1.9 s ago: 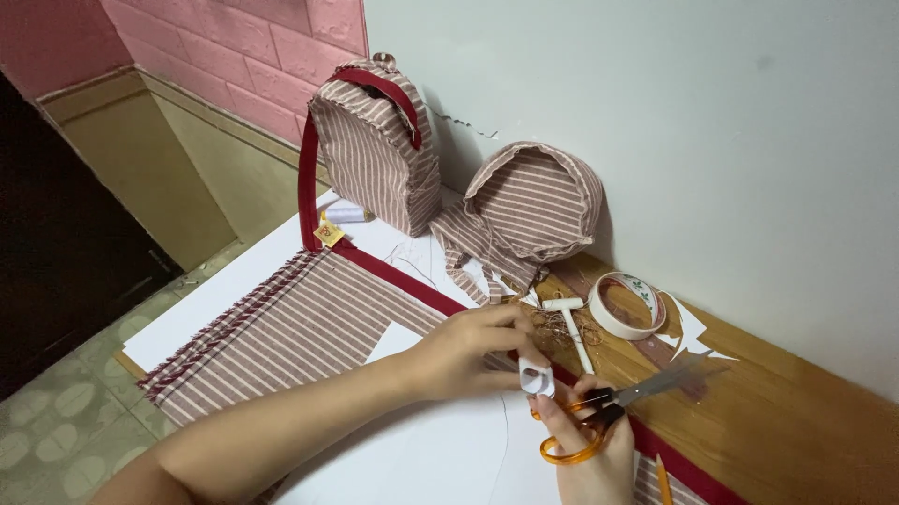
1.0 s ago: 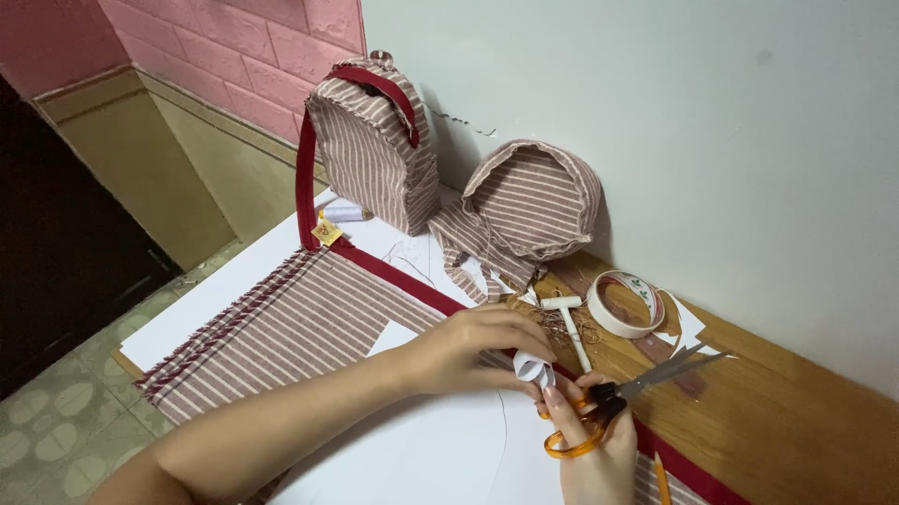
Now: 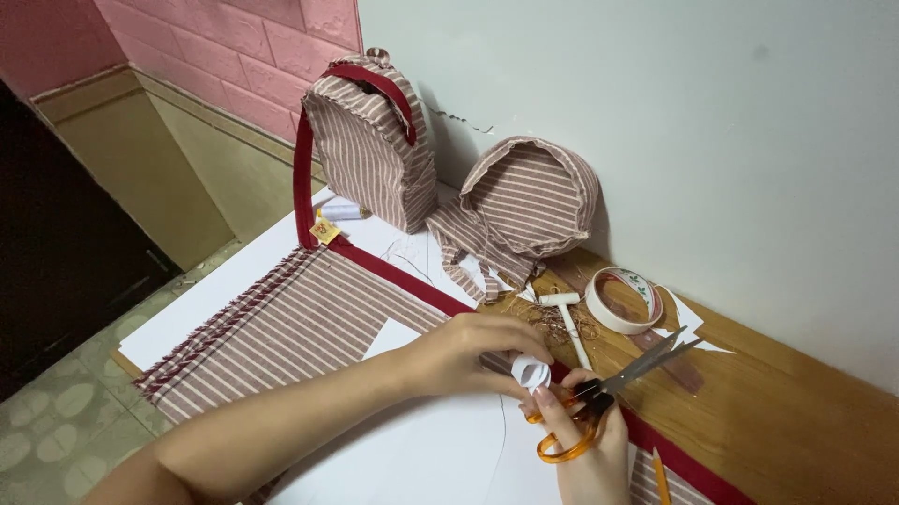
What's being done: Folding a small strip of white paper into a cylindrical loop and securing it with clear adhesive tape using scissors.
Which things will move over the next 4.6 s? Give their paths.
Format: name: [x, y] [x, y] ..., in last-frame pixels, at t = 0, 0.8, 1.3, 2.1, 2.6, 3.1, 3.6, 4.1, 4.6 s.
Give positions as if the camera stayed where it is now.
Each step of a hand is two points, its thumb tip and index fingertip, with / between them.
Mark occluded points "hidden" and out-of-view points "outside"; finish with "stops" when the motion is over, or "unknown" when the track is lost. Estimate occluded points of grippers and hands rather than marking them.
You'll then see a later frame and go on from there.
orange-handled scissors: [607, 389] [528, 386] [543, 372] [523, 370] [523, 367] [465, 400] [465, 421] stops
small white paper loop: [531, 372] [471, 250] [476, 252] [491, 267] [496, 273] [462, 247] [461, 236] [510, 297] [535, 344]
left hand: [528, 405]/[549, 363] [474, 248]/[484, 248] [466, 237]/[481, 249] [484, 254]/[483, 268] [485, 261]/[503, 267] [452, 254]/[457, 233] [454, 232]/[459, 218] [511, 315]/[521, 273] [524, 352]/[549, 325]
right hand: [541, 392]/[561, 388] [501, 449]/[547, 366] [530, 432]/[554, 367] [537, 395]/[512, 402] [537, 392]/[511, 395] [492, 450]/[495, 390] [489, 468]/[473, 397] [480, 479]/[468, 399] [524, 413]/[546, 367]

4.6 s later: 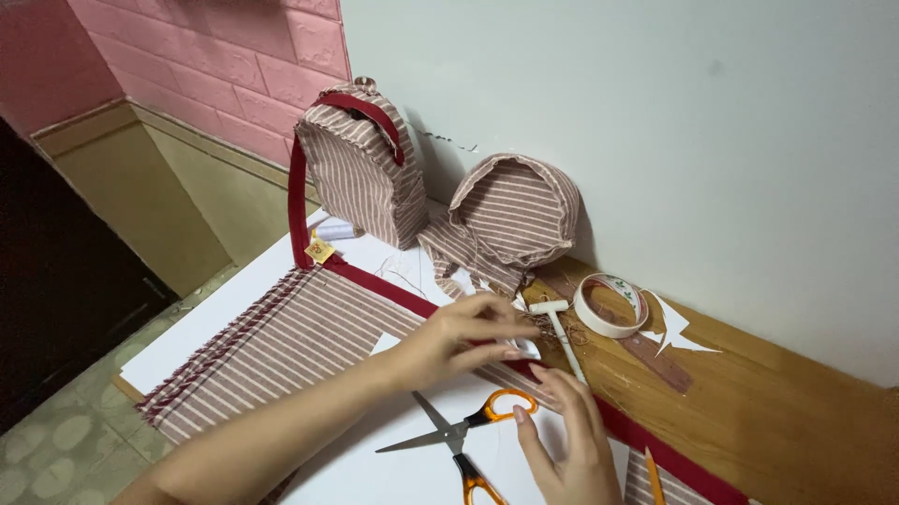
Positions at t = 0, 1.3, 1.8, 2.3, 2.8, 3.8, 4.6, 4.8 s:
small white paper loop: [524, 348] [536, 373] [535, 376] [531, 377] [533, 374] [527, 369] [537, 369] [539, 370]
left hand: [514, 356]/[536, 329] [528, 381]/[556, 344] [526, 386]/[556, 348] [533, 390]/[554, 344] [534, 386]/[550, 340] [528, 375]/[539, 329] [534, 384]/[548, 335] [532, 373]/[543, 330]
right hand: [518, 417]/[537, 370] [530, 399]/[554, 359] [530, 403]/[544, 359] [514, 411]/[540, 359] [526, 407]/[552, 353] stops

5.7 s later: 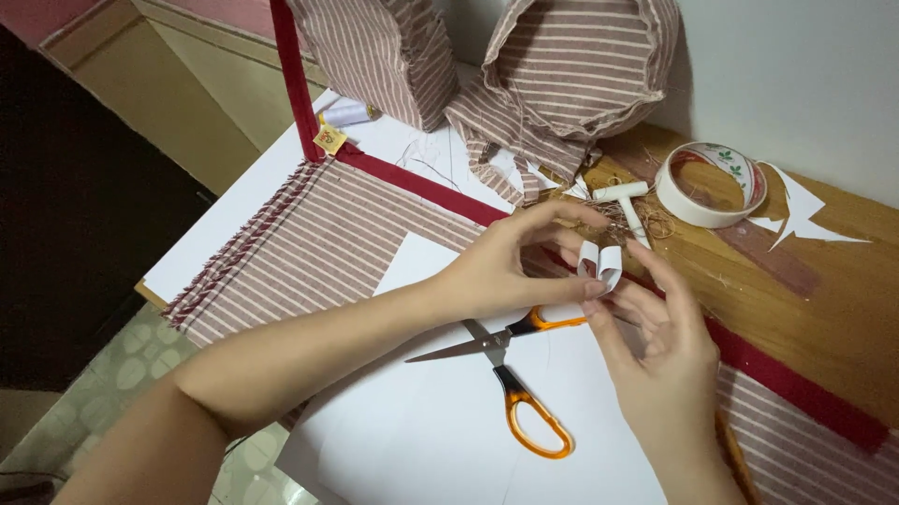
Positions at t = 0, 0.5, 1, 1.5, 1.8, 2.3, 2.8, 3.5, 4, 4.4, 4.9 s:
small white paper loop: [600, 267] [588, 258] [591, 260] [560, 190] [501, 138] [581, 252] [600, 261] [615, 254] [624, 259] stops
left hand: [595, 291]/[607, 232] [591, 275]/[595, 218] [592, 278]/[601, 227] [550, 197]/[555, 164] [482, 142]/[502, 141] [579, 274]/[594, 227] [597, 283]/[607, 243] [613, 286]/[620, 231] [610, 283]/[631, 233] [608, 285]/[632, 232] [603, 285]/[629, 238]
right hand: [589, 311]/[632, 246] [576, 314]/[630, 243] [582, 313]/[633, 247] [598, 312]/[640, 261] [594, 301]/[625, 258] [573, 306]/[610, 254] [616, 293]/[643, 236] [624, 292]/[656, 238] [626, 291]/[656, 236] [623, 291]/[644, 242] [623, 291]/[642, 244]

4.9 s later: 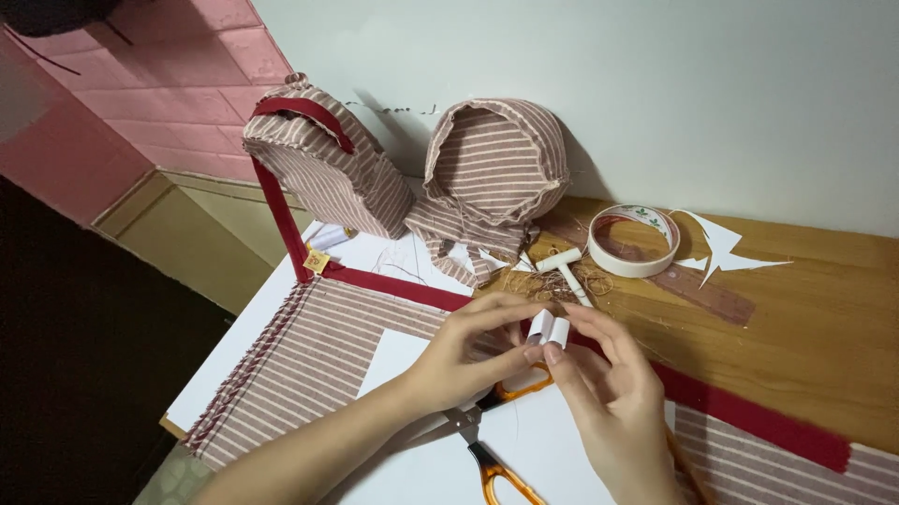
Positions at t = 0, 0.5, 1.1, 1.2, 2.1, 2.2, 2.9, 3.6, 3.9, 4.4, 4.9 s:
small white paper loop: [548, 331] [552, 333] [547, 332] [546, 329] [542, 338] [540, 339] [536, 339] [542, 332] [536, 334] stops
left hand: [535, 353]/[549, 309] [540, 353]/[549, 309] [534, 352]/[547, 309] [531, 345]/[547, 303] [531, 359]/[537, 306] [529, 356]/[539, 306] [522, 348]/[538, 305] [525, 332]/[547, 309] [522, 334]/[540, 301] [518, 336]/[530, 298] [513, 348]/[522, 311]
right hand: [552, 356]/[566, 310] [550, 356]/[568, 309] [545, 359]/[579, 289] [539, 360]/[578, 289] [534, 363]/[547, 305] [537, 361]/[546, 309] [543, 357]/[562, 301] [549, 353]/[570, 301] [542, 358]/[561, 304] [539, 359]/[553, 311] [545, 363]/[551, 337]

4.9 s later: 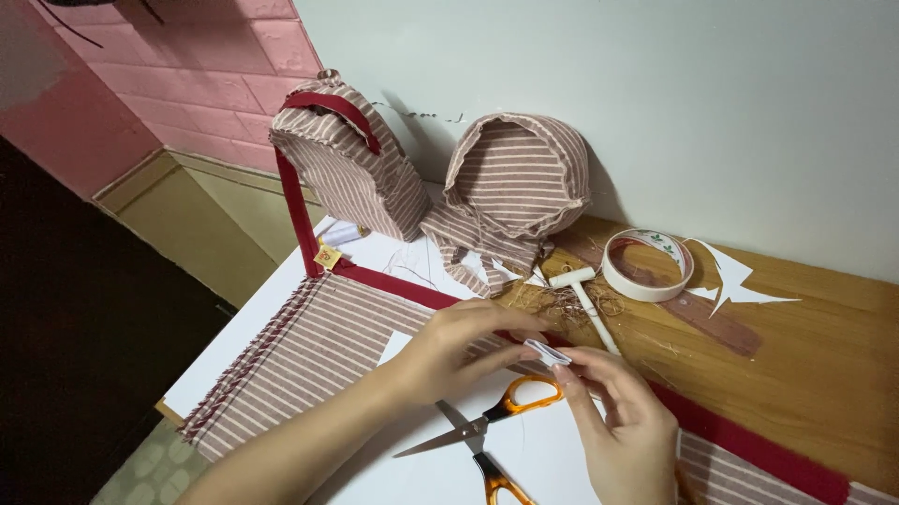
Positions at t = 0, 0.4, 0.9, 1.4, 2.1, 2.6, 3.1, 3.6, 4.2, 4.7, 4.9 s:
small white paper loop: [548, 352] [548, 349] [548, 351] [541, 375] [539, 374] [542, 371] [549, 348] [549, 340] [551, 352] [552, 357] [557, 364]
left hand: [532, 363]/[544, 327] [524, 358]/[536, 310] [530, 343]/[549, 311] [524, 370]/[562, 335] [539, 361]/[537, 361] [543, 352]/[541, 360] [547, 362]/[555, 341] [538, 361]/[555, 301] [548, 374]/[564, 322] [549, 380]/[564, 330] [553, 392]/[573, 337]
right hand: [558, 380]/[565, 354] [561, 381]/[565, 355] [557, 380]/[559, 355] [547, 380]/[545, 360] [557, 376]/[555, 365] [560, 377]/[560, 368] [563, 381]/[577, 371] [562, 377]/[571, 355] [558, 388]/[580, 338] stops

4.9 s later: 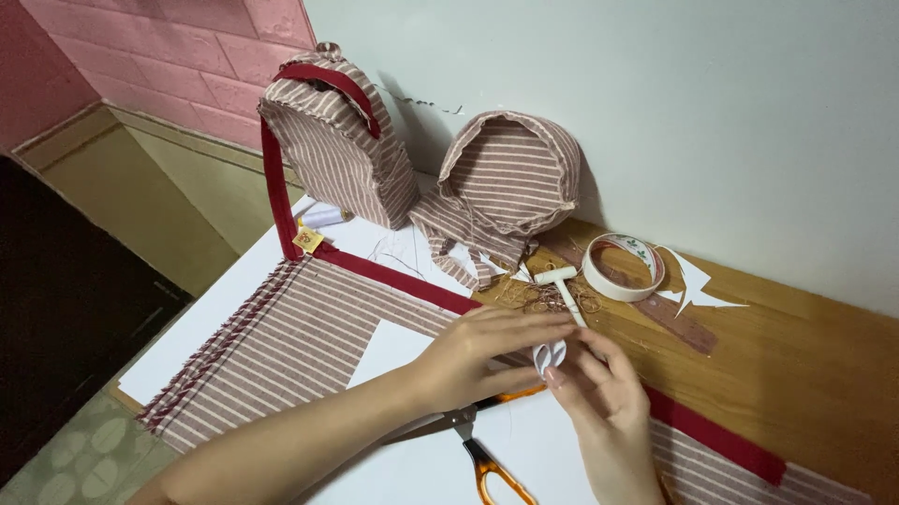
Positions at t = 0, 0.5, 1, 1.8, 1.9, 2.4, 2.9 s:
left hand: [547, 382]/[571, 332] [547, 385]/[574, 338] [539, 384]/[575, 328] [537, 354]/[545, 296] [538, 356]/[547, 298] [537, 367]/[549, 311] [540, 367]/[545, 306]
right hand: [549, 371]/[568, 330] [555, 375]/[587, 322] [555, 376]/[596, 313] [536, 381]/[585, 313] [539, 377]/[586, 318] stops

